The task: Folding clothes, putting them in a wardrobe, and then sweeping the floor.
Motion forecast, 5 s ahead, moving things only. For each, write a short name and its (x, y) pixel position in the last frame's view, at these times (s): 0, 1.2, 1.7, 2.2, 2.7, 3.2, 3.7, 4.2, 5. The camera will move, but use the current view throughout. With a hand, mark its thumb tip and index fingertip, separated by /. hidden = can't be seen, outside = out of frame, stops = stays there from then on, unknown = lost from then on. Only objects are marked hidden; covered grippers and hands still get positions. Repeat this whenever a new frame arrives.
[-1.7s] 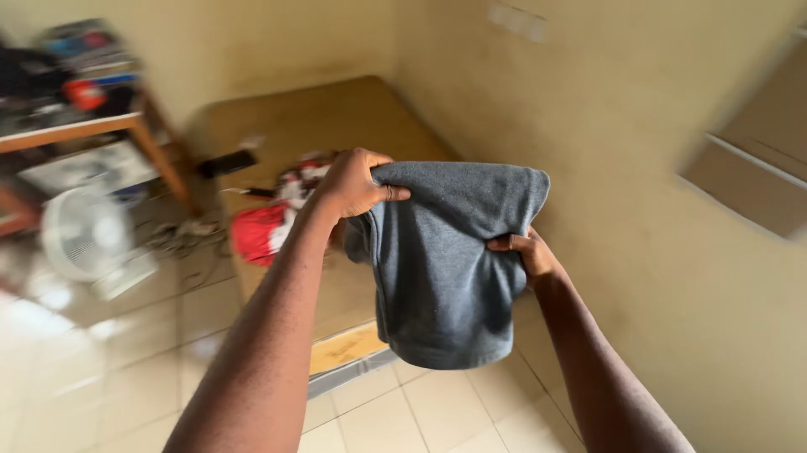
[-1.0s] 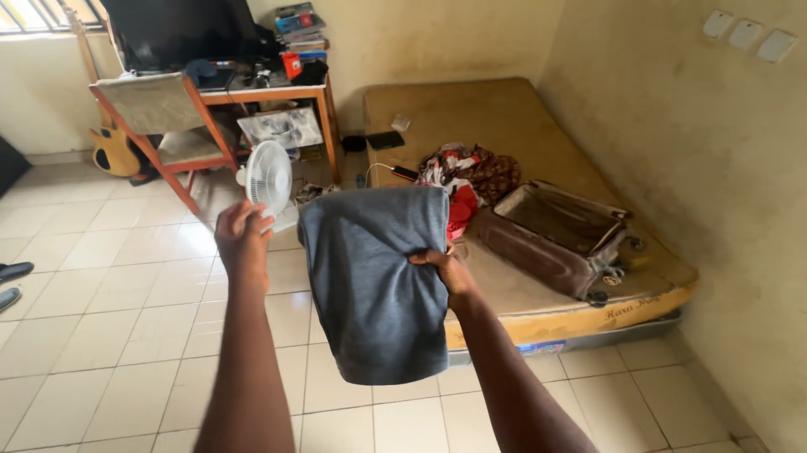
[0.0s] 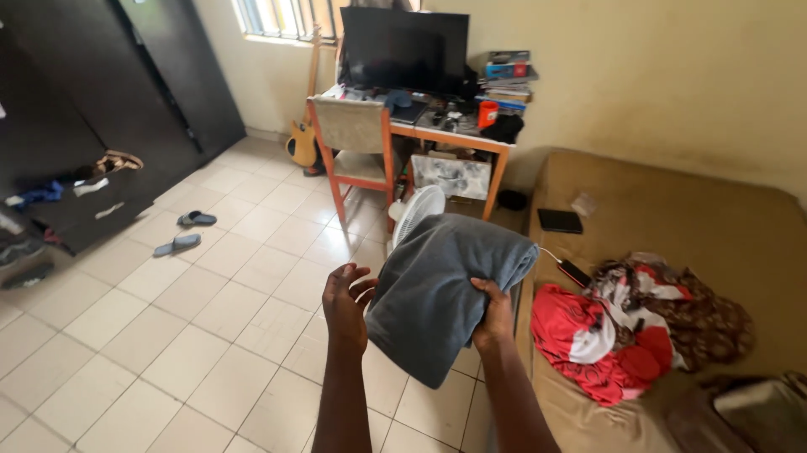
folded grey garment: (441, 292) (355, 155) (326, 127) (313, 95) (307, 71) (304, 50) (308, 35) (317, 16) (309, 11)
dark wooden wardrobe door: (111, 86) (111, 86) (111, 86) (111, 86) (111, 86) (111, 86) (111, 86) (111, 86) outside
left hand: (346, 270)/(354, 267) (276, 162)/(282, 162) (266, 134)/(270, 135) (249, 102)/(253, 103) (243, 85)/(247, 85) (246, 60)/(248, 62) (248, 31)/(250, 32) (251, 1)/(253, 2) outside
right hand: (475, 282)/(482, 264) (373, 140)/(376, 139) (342, 112)/(347, 112) (326, 84)/(332, 78) (317, 61)/(324, 55) (313, 42)/(317, 40) (314, 27)/(320, 24) (324, 8)/(329, 6) (314, 4)/(320, 4)

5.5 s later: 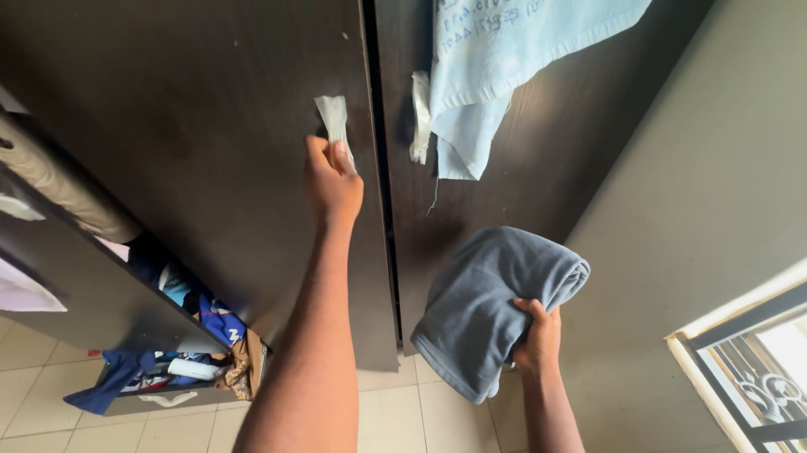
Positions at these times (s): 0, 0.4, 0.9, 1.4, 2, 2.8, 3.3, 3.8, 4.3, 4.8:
folded grey garment: (492, 306) (453, 304) (401, 325) (369, 322) (356, 298) (354, 231) (287, 117) (236, 54) (236, 59) (233, 65)
dark wooden wardrobe door: (233, 157) (223, 144) (171, 136) (139, 150) (11, 87) stops
left hand: (342, 144)/(336, 150) (304, 172)/(305, 182) (154, 246)/(172, 240) (72, 293)/(93, 269) (276, 266)/(273, 260) (312, 262)/(324, 276) (231, 102)/(216, 105) (215, 38)/(195, 21) (220, 55)/(204, 42) (219, 66)/(200, 52)
right hand: (520, 304)/(534, 277) (482, 289)/(497, 260) (433, 301)/(443, 276) (408, 309)/(414, 283) (398, 289)/(400, 263) (396, 240)/(375, 227) (326, 103)/(319, 92) (254, 45)/(249, 17) (247, 54)/(243, 30) (247, 65)/(242, 41)

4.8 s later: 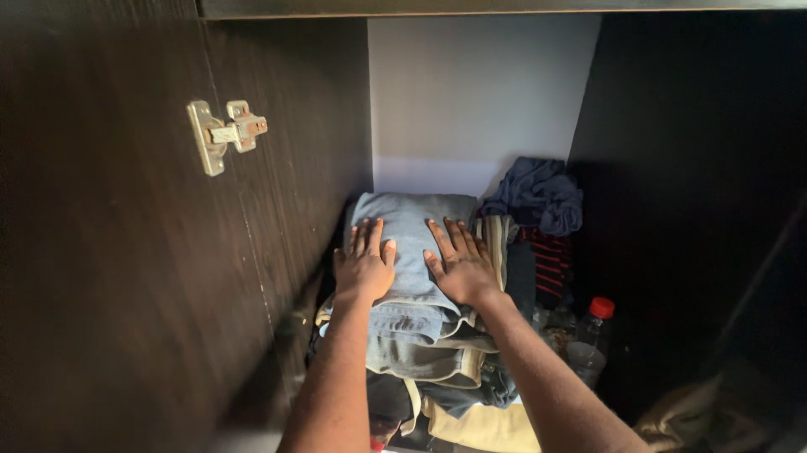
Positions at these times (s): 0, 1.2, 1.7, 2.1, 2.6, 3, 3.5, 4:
folded grey garment: (409, 258) (400, 293) (400, 293) (400, 293) (400, 293) (400, 293) hidden hidden
dark wooden wardrobe door: (120, 239) (120, 239) (120, 239) (120, 239) outside outside outside outside
left hand: (391, 240)/(377, 216) outside outside unknown
right hand: (426, 253)/(433, 220) outside outside outside outside outside outside outside

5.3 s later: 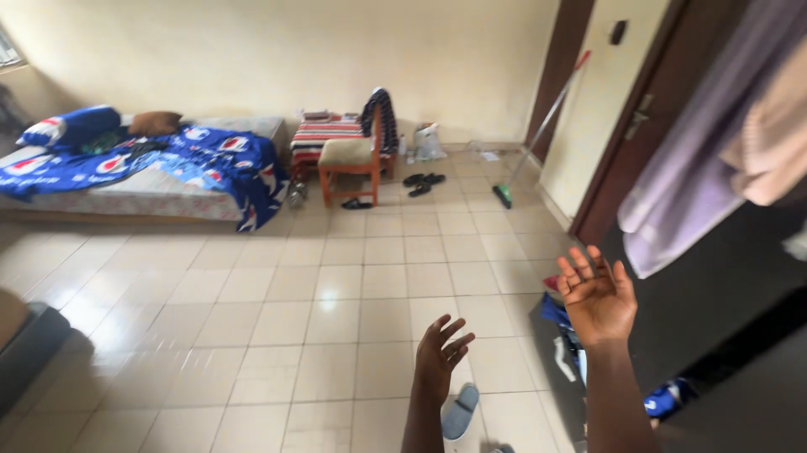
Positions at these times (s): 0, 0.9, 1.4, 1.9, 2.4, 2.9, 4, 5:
left hand: (433, 324)/(446, 316) (315, 243)/(327, 240) (283, 190)/(294, 186) (237, 163)/(246, 160) (191, 153)/(201, 152) (137, 145)/(144, 145) (81, 123)/(89, 124) (78, 104)/(87, 104)
right hand: (620, 262)/(592, 251) (396, 199)/(386, 197) (342, 160)/(334, 160) (287, 142)/(279, 142) (232, 132)/(224, 135) (172, 121)/(164, 124) (119, 112)/(112, 115) (119, 97)/(118, 101)

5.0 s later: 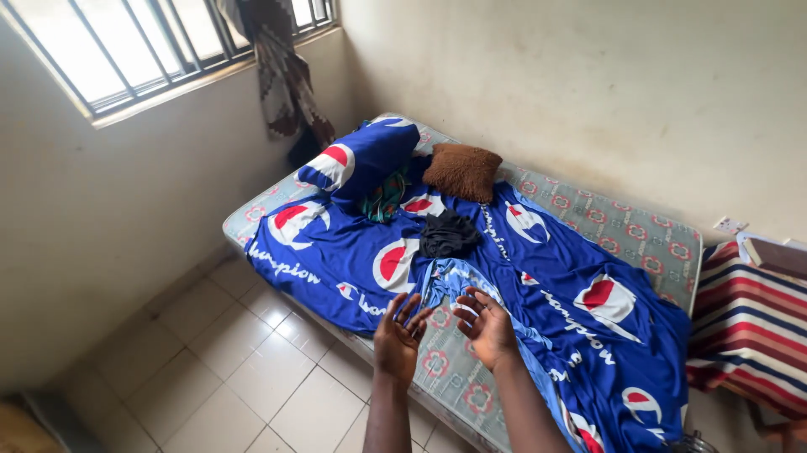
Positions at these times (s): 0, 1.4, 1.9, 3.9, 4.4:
black t-shirt: (449, 234) (449, 234) (449, 234) (411, 86) (324, 148)
left hand: (391, 303)/(405, 293) (372, 141)/(390, 144) (357, 176)/(377, 180) (305, 215)/(305, 215) (202, 78)/(215, 82)
right hand: (480, 294)/(469, 290) (441, 218)/(440, 215) (446, 232)/(451, 233) unknown

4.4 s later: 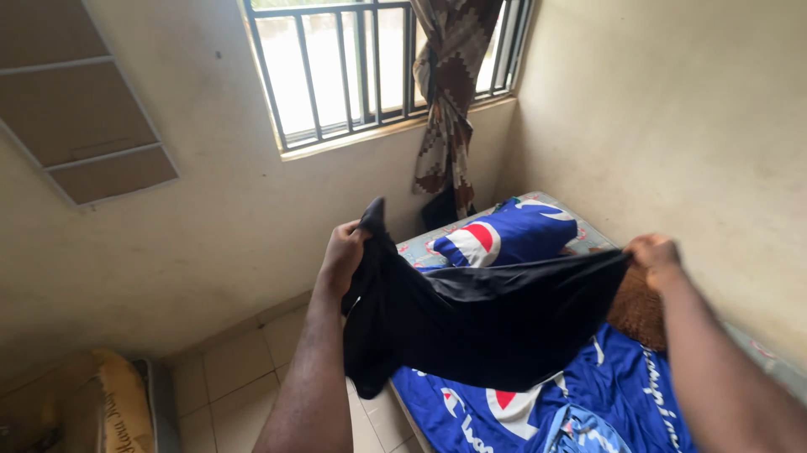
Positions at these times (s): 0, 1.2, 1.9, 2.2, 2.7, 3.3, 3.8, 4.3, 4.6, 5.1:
black t-shirt: (479, 321) (341, 282) (335, 251) (354, 281) (360, 315) (348, 292) (329, 290) (338, 294) (318, 261) (339, 224)
left hand: (368, 231)/(379, 233) (282, 213)/(265, 216) (277, 222)/(259, 236) (294, 274)/(265, 263) (216, 273)/(217, 259) (221, 317)/(200, 298) (168, 285)/(168, 285) (146, 260)/(142, 256) (113, 206)/(123, 201) (74, 139)/(113, 125)
right hand: (625, 243)/(627, 239) (356, 220)/(354, 193) (386, 173)/(390, 178) (400, 185)/(397, 178) (400, 208)/(403, 196) (424, 186)/(422, 183) (423, 178)/(430, 190) (451, 178)/(442, 169) (458, 133)/(454, 133) (451, 84)/(439, 93)

